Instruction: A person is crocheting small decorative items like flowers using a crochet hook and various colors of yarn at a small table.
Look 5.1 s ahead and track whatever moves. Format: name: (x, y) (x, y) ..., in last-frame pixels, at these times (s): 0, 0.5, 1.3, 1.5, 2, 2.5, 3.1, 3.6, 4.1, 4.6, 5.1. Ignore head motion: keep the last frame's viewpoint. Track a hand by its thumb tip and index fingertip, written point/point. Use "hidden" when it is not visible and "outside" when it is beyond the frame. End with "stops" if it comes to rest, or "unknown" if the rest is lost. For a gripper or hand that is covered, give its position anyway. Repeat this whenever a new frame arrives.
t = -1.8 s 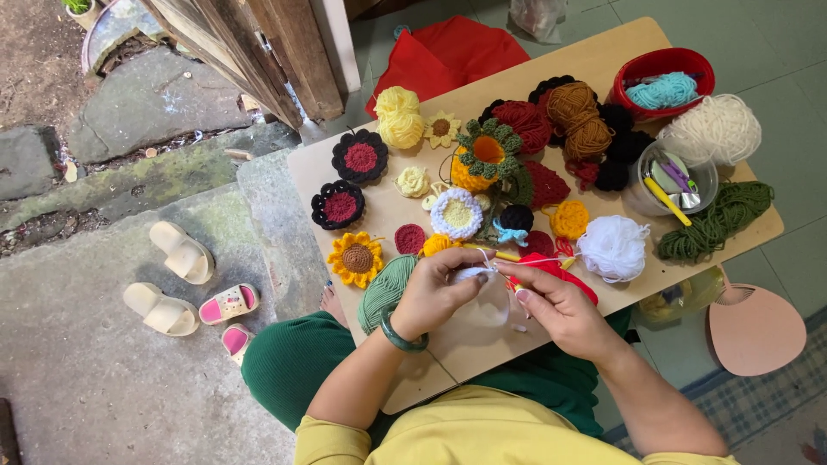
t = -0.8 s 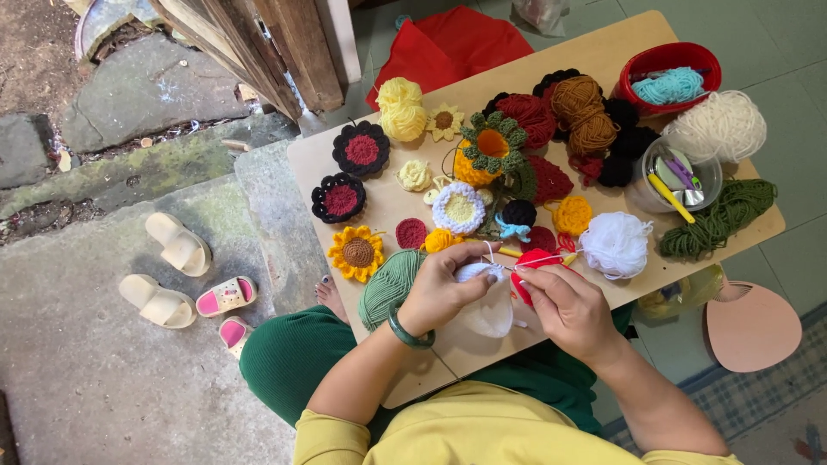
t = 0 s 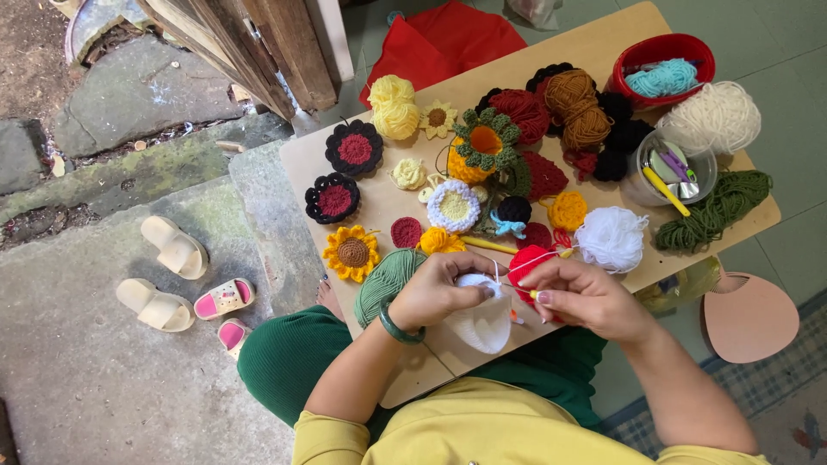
white crochet piece: (481, 316) (480, 315) (491, 303) (494, 284) (471, 293) (474, 285) (478, 276) (485, 303) (524, 369) (507, 299) (491, 302)
yellow-handled crochet hook: (532, 294) (522, 287) (540, 293) (534, 261) (519, 258) (510, 273) (497, 255) (510, 263) (529, 313) (534, 270) (510, 262)
left hand: (489, 294)/(498, 271) (497, 290)/(497, 279) (489, 269)/(486, 279) (473, 248)/(473, 254) (443, 253)/(446, 255) (469, 266)/(468, 262) (471, 270)/(471, 242) (473, 270)/(472, 228) (483, 321)/(480, 286) (505, 294)/(498, 247) (478, 266)/(478, 240)
right hand: (539, 296)/(519, 282) (523, 293)/(497, 278) unknown

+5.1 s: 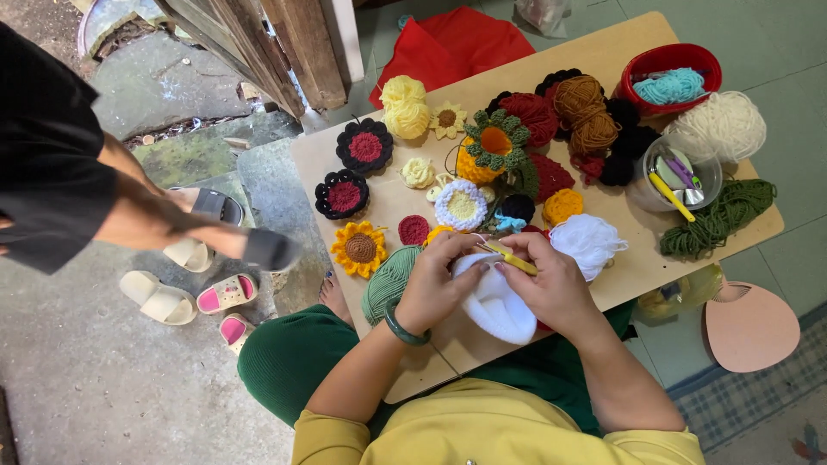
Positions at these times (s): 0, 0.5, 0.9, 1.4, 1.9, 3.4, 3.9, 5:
white crochet piece: (496, 300) (482, 307) (480, 310) (474, 317) (469, 321) (470, 284) (475, 280) (488, 280)
yellow-handled crochet hook: (516, 261) (505, 268) (510, 271) (511, 276) (515, 276) (501, 257) (512, 264) (522, 279)
left hand: (484, 264)/(485, 238) (479, 267)/(482, 243) (483, 274)/(485, 245) (478, 277)/(485, 251) (478, 282)/(491, 261) (473, 258)/(467, 233) (476, 263)/(482, 243) (493, 279)/(487, 220)
right hand: (503, 266)/(502, 239) (502, 272)/(487, 253) (507, 269)/(491, 248) (514, 278)/(486, 262) (532, 286)/(496, 281) (492, 263)/(481, 244) (513, 274)/(485, 254) (524, 287)/(500, 266)

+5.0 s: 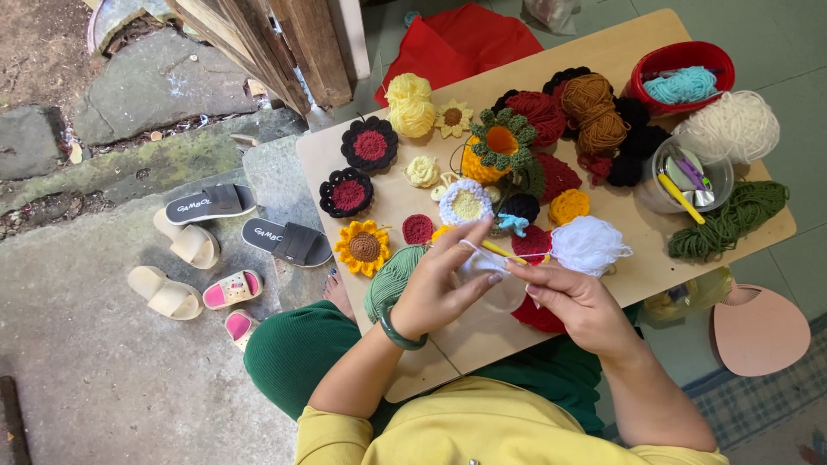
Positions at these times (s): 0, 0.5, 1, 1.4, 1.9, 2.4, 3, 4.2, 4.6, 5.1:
white crochet piece: (492, 282) (491, 271) (487, 305) (483, 308) (483, 318) (492, 295) (482, 301) (483, 295) (484, 275) (488, 297)
left hand: (497, 280)/(492, 220) (500, 272)/(504, 245) (492, 280)/(495, 225) (489, 281)/(498, 230) (492, 291)/(508, 260) (493, 274)/(497, 240) (487, 272)/(495, 253) (486, 273)/(489, 251) (495, 276)/(503, 262) (497, 281)/(497, 260)
right hand: (529, 288)/(505, 267) (521, 274)/(507, 245) (518, 279)/(516, 263) (534, 278)/(523, 269) (542, 293)/(531, 286) (525, 280)/(507, 260) (541, 289)/(505, 269) (537, 286)/(504, 265) (519, 283)/(494, 261) (517, 282)/(514, 257)

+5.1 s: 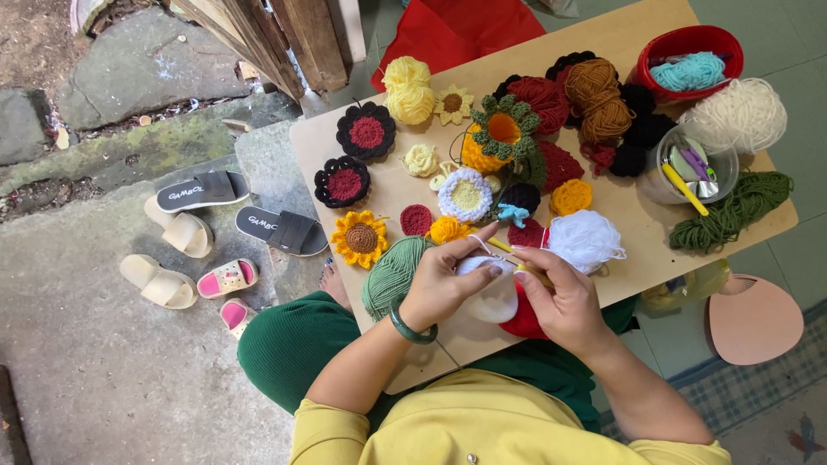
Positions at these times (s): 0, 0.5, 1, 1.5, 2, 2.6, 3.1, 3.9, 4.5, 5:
white crochet piece: (490, 289) (483, 300) (499, 307) (495, 300) (489, 299) (494, 264) (486, 296) (491, 275) (485, 302) (488, 310)
yellow-handled crochet hook: (522, 269) (530, 271) (528, 285) (529, 275) (547, 272) (516, 267) (538, 272) (516, 270) (529, 270) (538, 282)
left hand: (499, 273)/(499, 251) (493, 280)/(501, 247) (504, 285)/(515, 256) (502, 273)/(508, 246) (494, 267)/(501, 253) (500, 265)/(496, 244) (494, 274)/(496, 237) (501, 270)/(496, 233) (494, 281)/(503, 233) (497, 287)/(513, 250)
right hand: (520, 273)/(516, 248) (538, 276)/(529, 269) (528, 283)/(504, 263) (527, 275)/(505, 257) (550, 283)/(509, 261) (519, 272)/(505, 247) (538, 281)/(506, 261) (522, 271)/(514, 259) (541, 277)/(530, 274) (544, 286)/(524, 269)

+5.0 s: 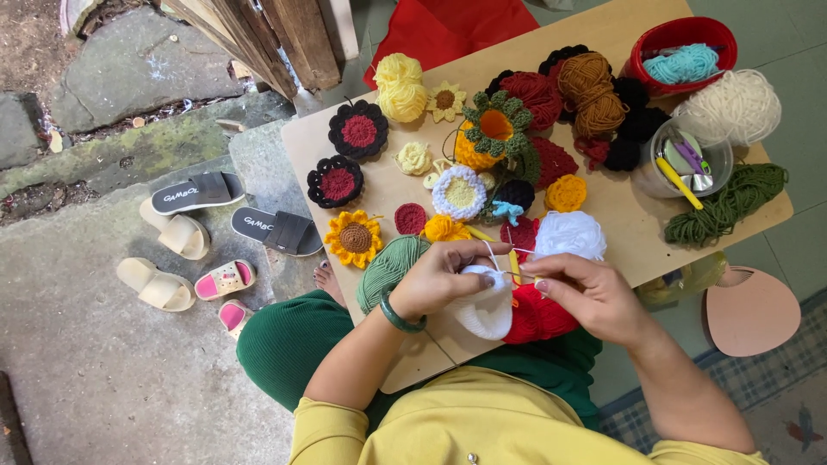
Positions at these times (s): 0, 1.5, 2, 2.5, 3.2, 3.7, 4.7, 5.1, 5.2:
white crochet piece: (483, 306) (481, 250) (472, 287) (484, 262) (470, 291) (480, 296) (481, 294) (476, 250) (476, 253)
yellow-handled crochet hook: (532, 278) (503, 257) (524, 260) (507, 260) (517, 262) (517, 275) (539, 267) (500, 258) (497, 256)
left hand: (492, 283)/(508, 246) (488, 255)/(486, 239) (475, 257)/(481, 226) (485, 255)/(495, 233) (482, 273)/(491, 238) (487, 278)/(501, 236) (480, 264)/(490, 235) (482, 256)/(474, 220) (481, 256)/(469, 213)
right hand: (539, 281)/(519, 265) (510, 262)/(493, 243) (529, 268)/(492, 249) (509, 262)/(493, 242) (524, 264)/(514, 259) (520, 274)/(498, 256) (541, 276)/(500, 255) (506, 261)/(486, 240) (502, 259)/(488, 239)

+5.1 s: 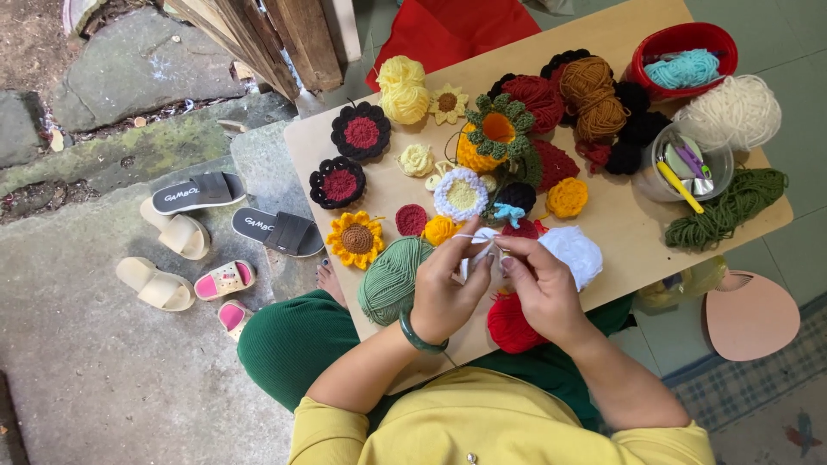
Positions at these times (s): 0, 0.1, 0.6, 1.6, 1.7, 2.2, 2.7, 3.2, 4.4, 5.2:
white crochet piece: (481, 252) (480, 255) (477, 281) (477, 282) (477, 285) (487, 296) (505, 279) (477, 302) (486, 276) (491, 278)
yellow-handled crochet hook: (504, 260) (501, 258) (517, 263) (519, 261) (521, 263) (522, 276) (526, 264) (537, 268) (516, 256) (515, 262)
left hand: (487, 258)/(479, 222) (485, 258)/(474, 214) (479, 259)/(489, 228) (486, 267)/(491, 241) (487, 269)/(492, 245) (493, 280)/(504, 255) (483, 259)/(494, 245) (484, 261)/(495, 250) (475, 254)/(492, 237) (492, 258)/(485, 217)
right hand: (510, 263)/(491, 242) (506, 262)/(493, 241) (532, 274)/(499, 252) (524, 266)/(514, 256) (531, 266)/(518, 260) (524, 273)/(500, 257) (525, 268)/(503, 246) (545, 278)/(504, 263) (527, 271)/(495, 244) (519, 262)/(505, 240)

